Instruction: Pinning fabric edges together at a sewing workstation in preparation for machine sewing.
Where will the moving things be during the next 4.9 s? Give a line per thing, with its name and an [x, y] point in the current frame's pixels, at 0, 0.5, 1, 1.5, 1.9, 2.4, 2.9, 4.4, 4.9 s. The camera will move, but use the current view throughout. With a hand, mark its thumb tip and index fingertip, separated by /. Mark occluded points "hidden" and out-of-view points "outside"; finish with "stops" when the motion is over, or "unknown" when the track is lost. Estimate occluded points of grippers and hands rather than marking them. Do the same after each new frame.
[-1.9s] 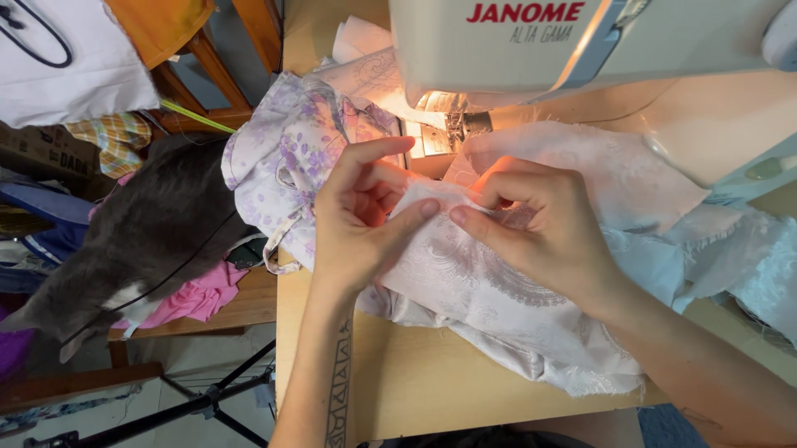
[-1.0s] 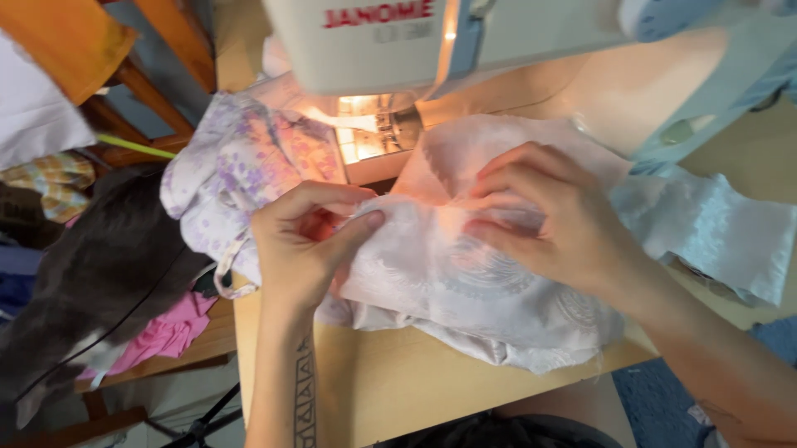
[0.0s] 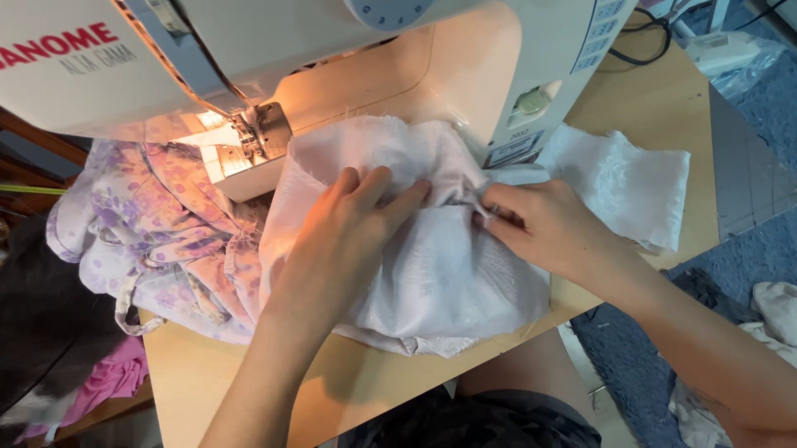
white patterned fabric: [417, 249] [366, 238] [352, 208] [311, 258] [339, 247] [342, 249] [326, 253] [266, 263] [253, 266]
left hand: [384, 220]/[421, 184] [269, 183]/[283, 165] [283, 212]/[288, 199] [268, 167]/[232, 136] [328, 204]/[343, 179] [337, 196]/[322, 174] [321, 202]/[298, 175] [249, 216]/[227, 188] [220, 209]/[182, 203]
right hand: [486, 219]/[497, 220] [470, 274]/[458, 226] [447, 174]/[391, 132] [342, 246]/[317, 238] [439, 220]/[443, 223] [434, 221]/[451, 225] [446, 189]/[443, 197] [283, 212]/[304, 222] [273, 218]/[294, 230]

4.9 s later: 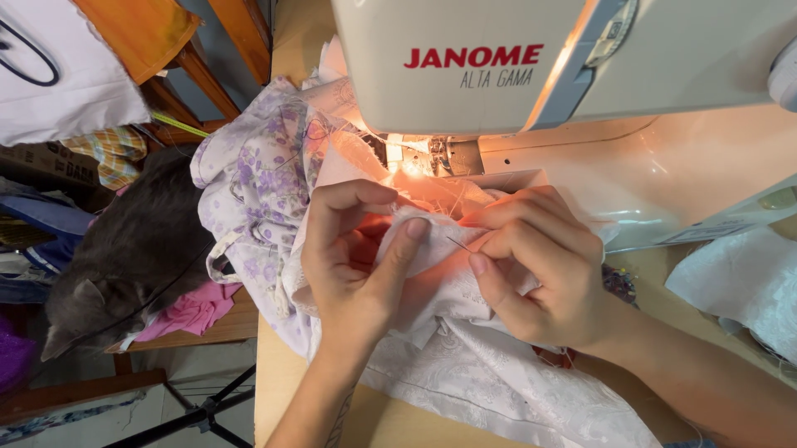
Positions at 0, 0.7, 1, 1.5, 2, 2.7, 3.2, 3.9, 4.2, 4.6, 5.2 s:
white patterned fabric: [438, 292] [432, 285] [437, 293] [445, 296] [466, 286] [457, 288] [454, 288] [451, 291] [452, 290] [453, 296] [452, 297]
sewing pin: [460, 245] hidden hidden hidden hidden [472, 228] [470, 226] [465, 238] [468, 245] [465, 255] [450, 240]
left hand: [419, 222]/[382, 204] [401, 219]/[379, 195] [403, 214]/[380, 201] [402, 220]/[372, 205] [430, 221]/[403, 190] [428, 222]/[394, 197] [433, 227]/[401, 191] [430, 226]/[390, 192] [431, 224]/[386, 198] [444, 225]/[404, 186] [422, 219]/[398, 188]
right hand: [482, 252]/[487, 267] [462, 276]/[467, 270] [490, 259]/[462, 240] [475, 255]/[458, 262] [531, 218]/[515, 226] [493, 228]/[496, 248] [490, 228]/[502, 252] [470, 246]/[486, 256] [476, 255]/[498, 266] [474, 262]/[502, 271] [461, 283]/[505, 242]

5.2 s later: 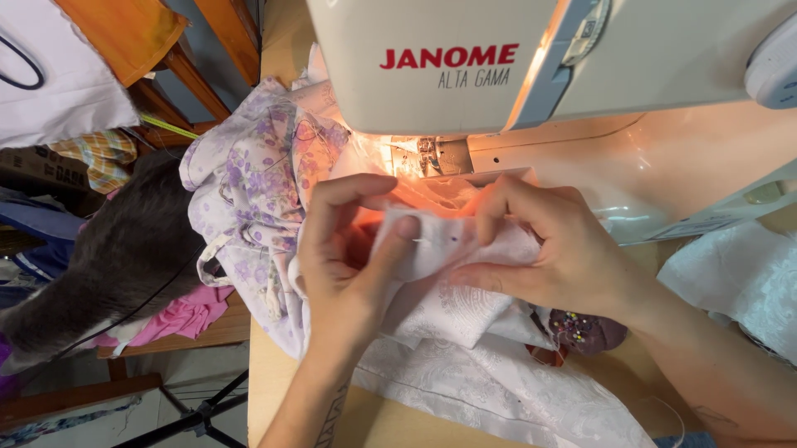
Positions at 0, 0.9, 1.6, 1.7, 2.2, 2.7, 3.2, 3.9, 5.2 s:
white patterned fabric: [442, 299] [472, 312] [460, 315] [454, 307] [459, 302] [460, 296] [459, 297] [466, 300] [465, 305]
sewing pin: [440, 241] hidden hidden hidden [377, 204] [369, 210] [351, 219] hidden hidden
left hand: [410, 221]/[386, 190] [452, 289]/[450, 308] [425, 254]/[395, 262] [422, 240]/[394, 233] [448, 225]/[399, 202] [445, 237]/[394, 203] [420, 237]/[371, 219] [449, 219]/[413, 214] [425, 240]/[402, 225]
right hand: [451, 284]/[495, 243] [502, 277]/[433, 241] [484, 200]/[494, 208] [499, 192]/[516, 206] [515, 276]/[500, 236] [509, 249]/[551, 258] [514, 226]/[532, 233] [489, 233]/[498, 225] [533, 255]/[579, 252]

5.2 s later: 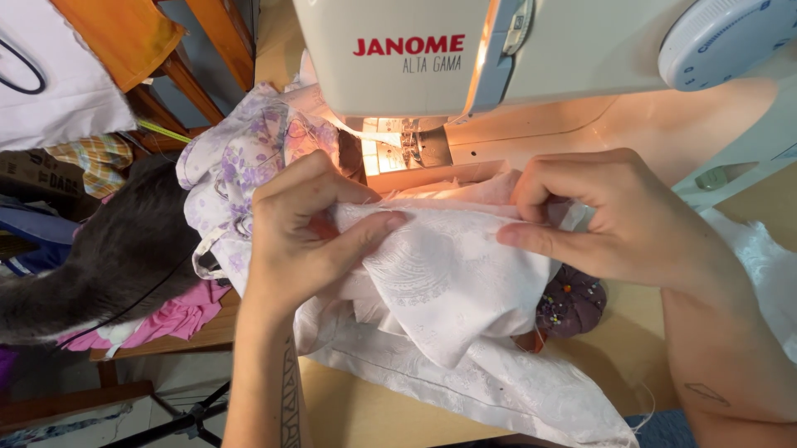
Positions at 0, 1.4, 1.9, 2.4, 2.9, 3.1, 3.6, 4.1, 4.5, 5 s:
white patterned fabric: [442, 280] [436, 275] [434, 274] [433, 276] [445, 279] [457, 298] [457, 289] [449, 284] [447, 276] [449, 270]
sewing pin: hidden hidden hidden hidden hidden [309, 214] [295, 225] hidden hidden hidden
left hand: [405, 220]/[384, 207] [377, 236]/[355, 215] [376, 228]/[354, 230] [362, 202]/[356, 211] [408, 219]/[424, 194] [506, 228]/[506, 175] [452, 213]/[440, 220] [404, 190]/[398, 191] stops
right hand: [503, 235]/[544, 230] [500, 217]/[504, 218] [500, 221]/[507, 225] [501, 218]/[515, 222] [489, 230]/[487, 223] [505, 230]/[508, 232] [488, 252]/[468, 190] [473, 243]/[491, 223] [482, 247]/[501, 246] [492, 207]/[569, 219]

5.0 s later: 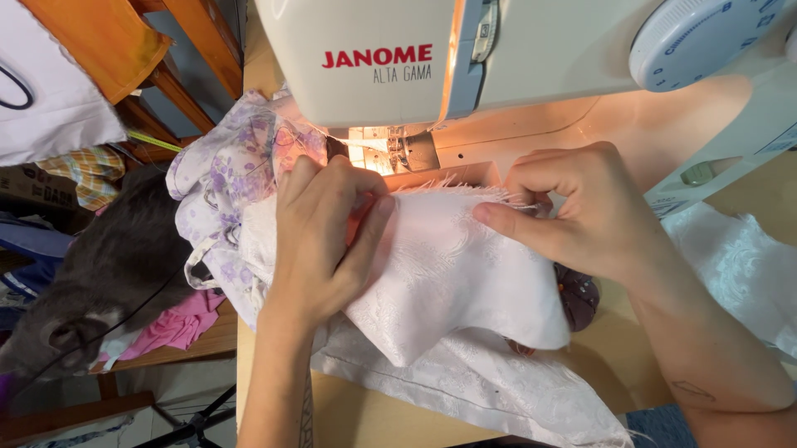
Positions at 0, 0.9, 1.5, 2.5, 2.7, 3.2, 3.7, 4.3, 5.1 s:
white patterned fabric: [436, 274] [448, 280] [444, 282] [448, 275] [448, 275] [430, 287] [416, 301] [420, 298] [428, 305]
sewing pin: hidden hidden hidden hidden hidden hidden [441, 216] [439, 221] [410, 234]
left hand: [382, 197]/[383, 202] [405, 208]/[398, 220] [391, 213]/[386, 226] [404, 209]/[397, 218] [406, 210]/[399, 221] [414, 208]/[407, 222] [415, 210]/[407, 222] [412, 217]/[417, 218] [435, 241]/[408, 232]
right hand: [478, 209]/[554, 219] [592, 238]/[620, 263] [576, 258]/[569, 273] [580, 253]/[577, 267] [573, 257]/[604, 267] [489, 221]/[492, 234] [472, 218]/[475, 226] [454, 218]/[462, 231] [431, 244]/[463, 243]

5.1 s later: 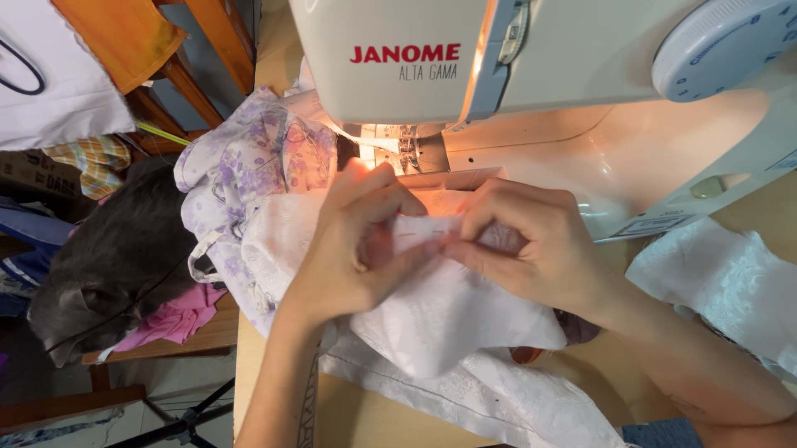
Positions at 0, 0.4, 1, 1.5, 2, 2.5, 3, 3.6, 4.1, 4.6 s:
white patterned fabric: [436, 305] [428, 280] [452, 289] [431, 272] [441, 270] [443, 288] [447, 257] [453, 251] [450, 253] [449, 260]
sewing pin: [421, 233] [391, 197] hidden hidden hidden hidden hidden hidden hidden hidden
left hand: [446, 241]/[418, 231] [362, 191]/[381, 185] [453, 216]/[441, 213] [416, 195]/[408, 189] [422, 210]/[426, 203] [436, 245]/[445, 235] [411, 198]/[391, 206] [416, 199]/[375, 219] [419, 193]/[369, 221] [452, 216]/[370, 218]
right hand: [441, 244]/[474, 244] [462, 236]/[495, 198] [466, 226]/[492, 212] [475, 239]/[507, 237] [477, 234]/[443, 183] [491, 247]/[518, 242] [506, 193]/[534, 180] [518, 175]/[561, 174] [518, 168]/[557, 134] [520, 171]/[540, 110]

